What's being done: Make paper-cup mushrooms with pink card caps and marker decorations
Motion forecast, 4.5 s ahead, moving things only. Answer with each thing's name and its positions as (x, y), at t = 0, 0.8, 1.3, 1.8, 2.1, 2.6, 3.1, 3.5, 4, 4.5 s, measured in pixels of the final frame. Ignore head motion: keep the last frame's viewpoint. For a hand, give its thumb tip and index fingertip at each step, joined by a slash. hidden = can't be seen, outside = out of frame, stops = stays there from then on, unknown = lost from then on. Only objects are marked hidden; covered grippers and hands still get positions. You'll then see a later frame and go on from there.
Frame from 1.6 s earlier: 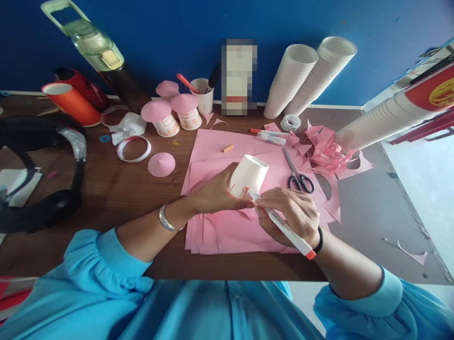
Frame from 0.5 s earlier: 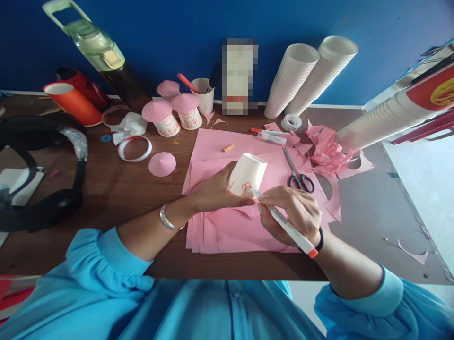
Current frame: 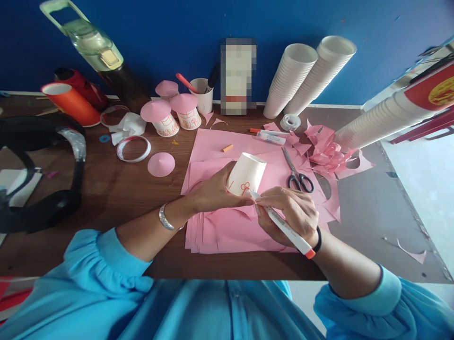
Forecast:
white marker with orange-red end: (282, 225) (285, 223) (284, 225) (283, 226) (283, 227) (282, 226) (300, 216) (295, 211) (290, 214) (285, 222)
right hand: (260, 201)/(258, 206) (264, 200)/(260, 204) (262, 201)/(259, 207) (261, 201)/(258, 208) (259, 201)/(258, 208) (259, 202)/(256, 208) (273, 198)/(276, 194) (270, 194)/(271, 191) (266, 199)/(265, 195) (264, 201)/(260, 204)

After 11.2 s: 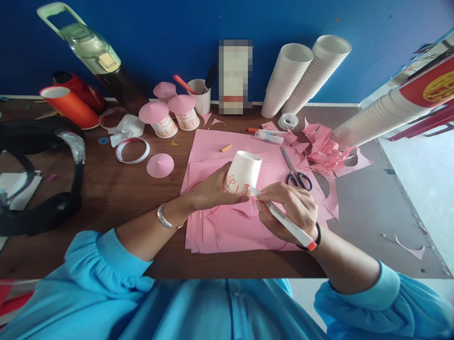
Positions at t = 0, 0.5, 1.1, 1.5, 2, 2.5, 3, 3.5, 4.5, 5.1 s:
white marker with orange-red end: (282, 218) (283, 219) (284, 217) (285, 216) (284, 218) (283, 218) (284, 216) (284, 219) (297, 212) (288, 208)
right hand: (261, 197)/(259, 202) (262, 198)/(258, 202) (262, 195)/(260, 200) (264, 193)/(262, 200) (263, 196)/(261, 201) (262, 196)/(259, 202) (264, 194)/(262, 201) (262, 197)/(260, 202) (271, 196)/(273, 195) (265, 193)/(265, 190)

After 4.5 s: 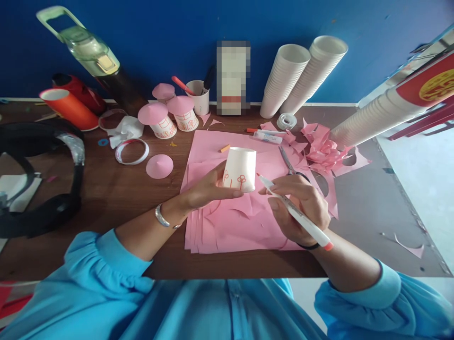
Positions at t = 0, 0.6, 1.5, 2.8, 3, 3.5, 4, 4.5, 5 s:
white marker with orange-red end: (295, 212) (286, 208) (290, 210) (283, 219) (281, 221) (280, 221) stops
left hand: (247, 196)/(248, 169) (249, 202)/(251, 171) (251, 195)/(251, 174) (253, 202)/(246, 170) stops
right hand: (269, 196)/(271, 194) (264, 193)/(263, 190) (265, 194)/(265, 191) (260, 200)/(259, 202) (259, 200)/(257, 204) (258, 201)/(256, 205) stops

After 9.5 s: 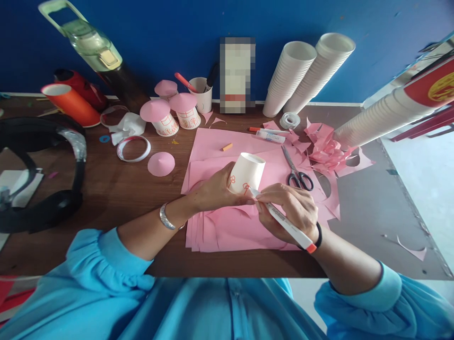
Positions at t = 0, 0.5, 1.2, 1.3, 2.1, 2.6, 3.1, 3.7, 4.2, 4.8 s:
white marker with orange-red end: (282, 219) (285, 218) (284, 221) (283, 221) (284, 221) (282, 222) (296, 215) (288, 215) (283, 220) (282, 219)
right hand: (261, 198)/(258, 202) (264, 195)/(262, 200) (263, 197)/(260, 204) (263, 197)/(260, 204) (263, 199)/(260, 206) (261, 199)/(258, 205) (271, 195)/(271, 195) (265, 198)/(263, 197) (260, 201)/(257, 202) (258, 200)/(257, 202)

